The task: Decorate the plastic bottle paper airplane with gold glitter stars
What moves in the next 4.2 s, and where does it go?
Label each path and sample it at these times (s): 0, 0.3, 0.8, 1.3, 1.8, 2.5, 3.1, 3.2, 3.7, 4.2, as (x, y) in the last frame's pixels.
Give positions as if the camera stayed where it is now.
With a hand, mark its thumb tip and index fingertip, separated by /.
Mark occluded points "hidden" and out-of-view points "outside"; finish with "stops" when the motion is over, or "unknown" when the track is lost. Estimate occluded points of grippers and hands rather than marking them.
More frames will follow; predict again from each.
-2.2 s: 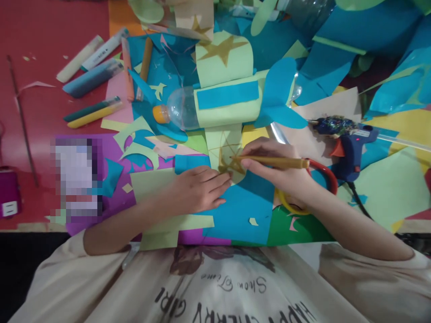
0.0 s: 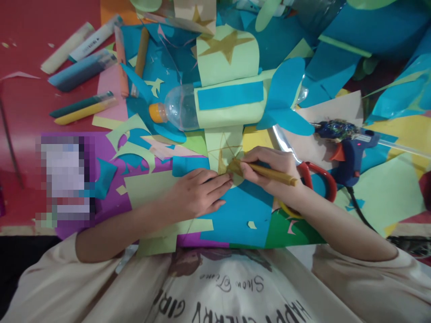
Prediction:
slim gold-brown marker: (267, 172) (269, 170) (277, 166) (270, 169) (270, 169) (257, 172) (263, 173) (257, 172) (260, 174) (268, 161)
right hand: (239, 165)/(243, 172) (241, 163)/(244, 170) (246, 158)/(249, 161) (241, 163)/(248, 172) (242, 162)/(250, 172) (234, 171)/(234, 173) (236, 170)/(240, 176) (236, 171)/(237, 173) (235, 170)/(238, 174) (240, 157)/(240, 152)

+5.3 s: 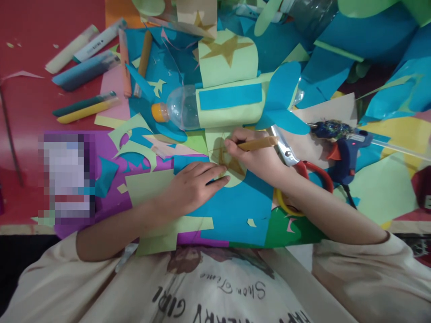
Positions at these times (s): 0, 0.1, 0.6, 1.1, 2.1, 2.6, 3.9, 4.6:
slim gold-brown marker: (252, 145) (254, 146) (253, 144) (254, 142) (262, 137) (260, 159) (258, 167) (257, 165)
right hand: (223, 142)/(241, 152) (223, 140)/(240, 151) (220, 137)/(242, 149) (224, 140)/(243, 149) (228, 139)/(247, 149) (233, 159)/(242, 160) (231, 168)/(242, 169) (232, 162)/(243, 166)

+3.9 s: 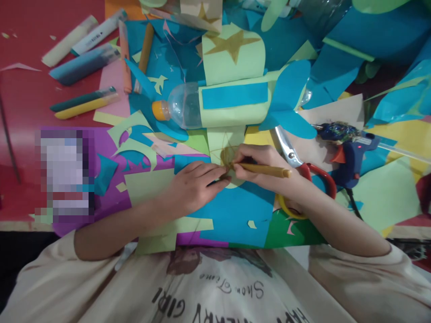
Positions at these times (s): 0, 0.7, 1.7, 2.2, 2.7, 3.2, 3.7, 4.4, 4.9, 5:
left hand: (222, 182)/(228, 180) (222, 182)/(229, 181) (220, 183)/(229, 180) (221, 182)/(229, 181) (221, 182)/(229, 181) (221, 182)/(229, 181) (221, 182)/(229, 181) (220, 182)/(228, 181) (196, 169)/(205, 164) (170, 153)/(181, 144)
right hand: (232, 169)/(244, 171) (234, 163)/(246, 167) (233, 167)/(244, 168) (233, 164)/(241, 165) (235, 164)/(242, 164) (235, 162)/(240, 161) (235, 166)/(242, 166) stops

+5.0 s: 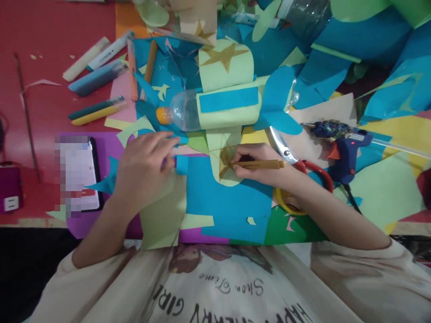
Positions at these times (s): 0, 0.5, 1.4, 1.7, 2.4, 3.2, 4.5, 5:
slim gold-brown marker: (256, 164) (267, 153) (252, 183) (303, 140) (301, 112) (302, 100) stops
thick gold-brown marker: (150, 68) (150, 68) (137, 46) (141, 73) (165, 70) (273, 160) (259, 160) (262, 158)
left hand: (172, 153)/(183, 145) (156, 146)/(162, 146) (126, 76)/(119, 75) (125, 80)/(122, 79) (131, 94)/(142, 105) (227, 174)/(228, 167) (229, 187)/(239, 180) (227, 188)/(239, 180)
right hand: (234, 166)/(239, 166) (235, 151)/(236, 150) (250, 181)/(267, 188) (298, 147)/(316, 160) (289, 142)/(291, 140) (254, 157)/(244, 158) (236, 158)/(242, 164) (235, 158)/(241, 163)

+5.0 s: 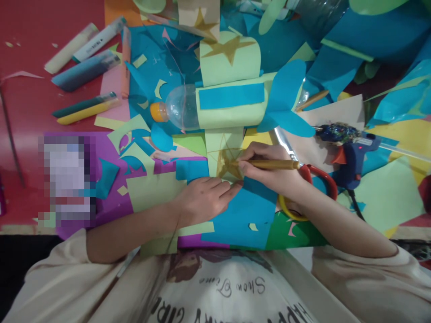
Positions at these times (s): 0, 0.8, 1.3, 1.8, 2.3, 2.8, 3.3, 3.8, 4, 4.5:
thick gold-brown marker: (267, 164) (258, 162) (260, 164) (258, 163) (260, 163) (263, 154) stops
right hand: (238, 162)/(244, 168) (232, 158)/(236, 164) (232, 162)/(242, 171) (232, 161)/(238, 169) (234, 162)/(243, 170) (239, 153)/(237, 157) (238, 153)/(241, 161) (239, 154)/(244, 162) (240, 151)/(242, 159) (240, 151)/(243, 159)

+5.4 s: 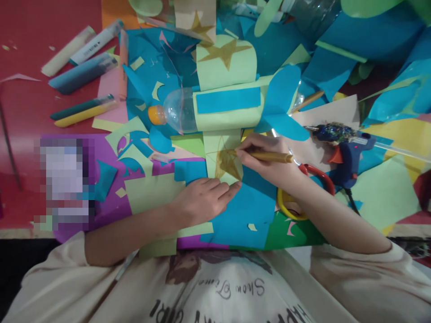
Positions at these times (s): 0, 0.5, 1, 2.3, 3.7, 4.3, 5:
thick gold-brown marker: (262, 156) (262, 156) (269, 149) (256, 142) (253, 145) (255, 145) (259, 148)
right hand: (239, 152)/(244, 160) (240, 151)/(245, 159) (241, 146)/(238, 152) (229, 146)/(244, 154) (228, 152)/(243, 157) (228, 151)/(243, 158) (227, 144)/(243, 156)

